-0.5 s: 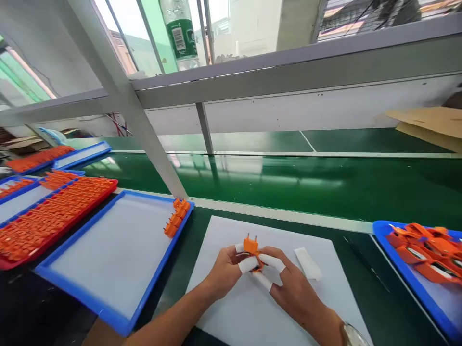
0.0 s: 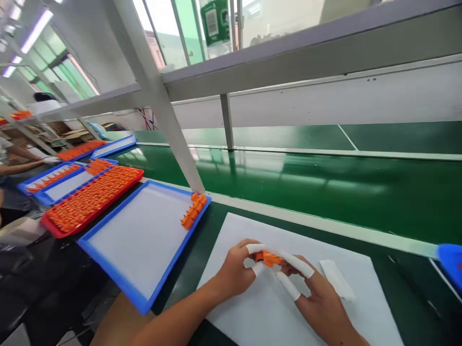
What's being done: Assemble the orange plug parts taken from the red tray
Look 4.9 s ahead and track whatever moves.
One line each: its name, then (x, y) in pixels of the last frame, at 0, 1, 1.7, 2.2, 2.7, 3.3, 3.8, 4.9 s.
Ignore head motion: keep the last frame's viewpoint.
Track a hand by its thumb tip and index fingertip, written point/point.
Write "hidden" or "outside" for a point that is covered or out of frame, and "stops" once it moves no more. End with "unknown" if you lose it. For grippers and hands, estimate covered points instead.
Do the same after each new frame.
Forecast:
orange plug adapter: (269, 259) (268, 260) (273, 267) (273, 270) (273, 271) (260, 250) (171, 231) (181, 231)
left hand: (265, 266)/(273, 253) (262, 263)/(270, 249) (265, 271)/(273, 257) (269, 272)/(274, 259) (270, 271)/(274, 259) (261, 262)/(263, 244) (174, 237)/(172, 225) (174, 247)/(178, 229)
right hand: (286, 279)/(282, 256) (282, 268)/(279, 260) (286, 277)/(280, 264) (284, 275)/(278, 265) (280, 273)/(275, 264) (285, 268)/(276, 266) (279, 275)/(269, 266) (277, 282)/(267, 274)

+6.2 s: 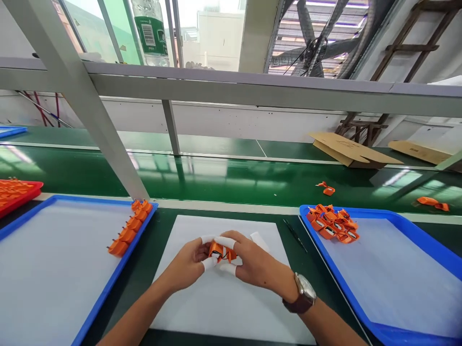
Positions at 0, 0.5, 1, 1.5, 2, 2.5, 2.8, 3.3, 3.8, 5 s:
orange plug adapter: (222, 252) (218, 243) (220, 243) (216, 245) (224, 241) (226, 241) (225, 242) (225, 243) (225, 245) (120, 218)
left hand: (220, 258)/(224, 239) (217, 259)/(224, 249) (211, 255)/(223, 246) (214, 252)/(219, 243) (217, 255)/(221, 242) (215, 258)/(223, 241) (215, 257)/(223, 243) (211, 258)/(224, 248) (218, 258)/(225, 239) (127, 225)/(125, 217)
right hand: (226, 264)/(212, 246) (232, 256)/(226, 246) (227, 262)/(224, 250) (225, 256)/(221, 246) (229, 256)/(224, 246) (231, 254)/(226, 247) (230, 256)/(224, 248) (228, 256)/(224, 251) (234, 238)/(231, 253) (226, 255)/(221, 255)

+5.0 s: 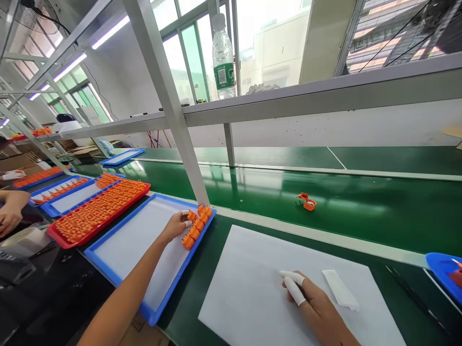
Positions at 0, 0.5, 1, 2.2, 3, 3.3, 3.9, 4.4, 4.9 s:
orange plug adapter: (191, 216) (196, 215) hidden (199, 211) stops
orange plug adapter: (308, 202) (308, 202) (308, 202) (306, 265) (291, 268) (293, 267) (288, 271) (286, 268) (281, 274)
left hand: (195, 223)/(194, 216) (197, 223)/(198, 214) (218, 199)/(217, 188) (286, 269)/(291, 258) (277, 273)/(286, 264) (278, 282)/(289, 262) (277, 282)/(286, 267) unknown
right hand: (289, 283)/(280, 280) (288, 286)/(279, 279) (294, 290)/(288, 291) (316, 261)/(304, 273) (294, 286)/(287, 266) (300, 280)/(295, 261) (295, 284)/(287, 269) (294, 280)/(285, 271) (294, 277)/(288, 277)

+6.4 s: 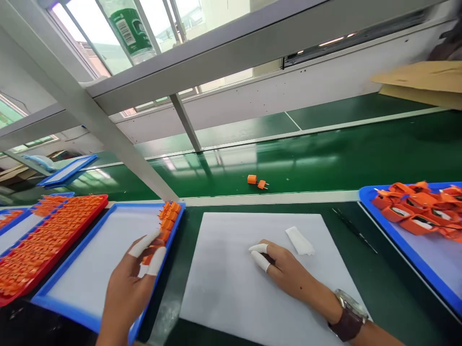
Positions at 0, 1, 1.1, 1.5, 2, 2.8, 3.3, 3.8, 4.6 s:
orange plug adapter: (257, 182) (266, 222) (262, 236) (254, 242) (251, 240) (256, 240) (255, 245) stops
left hand: (164, 252)/(159, 231) (257, 223)/(259, 214) (256, 239)/(259, 229) (248, 248)/(251, 239) (246, 249)/(248, 241) (251, 256)/(255, 234) (251, 255)/(256, 243) (254, 256)/(260, 246) (249, 255)/(258, 249)
right hand: (258, 256)/(252, 261) (270, 234)/(267, 218) (268, 236)/(263, 223) (265, 252)/(258, 245) (262, 254)/(257, 239) (264, 248)/(260, 237) (260, 255)/(255, 248) stops

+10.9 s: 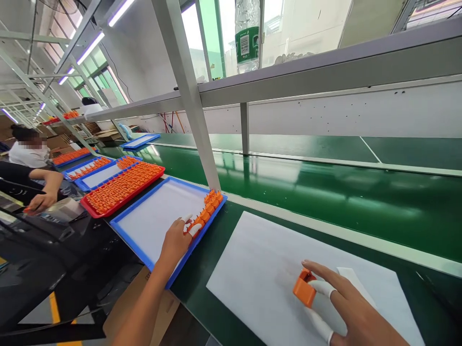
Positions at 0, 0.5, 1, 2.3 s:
orange plug adapter: (305, 288) (293, 280) (299, 266) (301, 267)
left hand: (195, 224)/(192, 215) (298, 283)/(307, 266) (288, 266)/(303, 257) (291, 271)/(301, 259)
right hand: (340, 325)/(342, 330) (314, 296)/(301, 287) (316, 286)/(315, 254) (310, 277)/(306, 266)

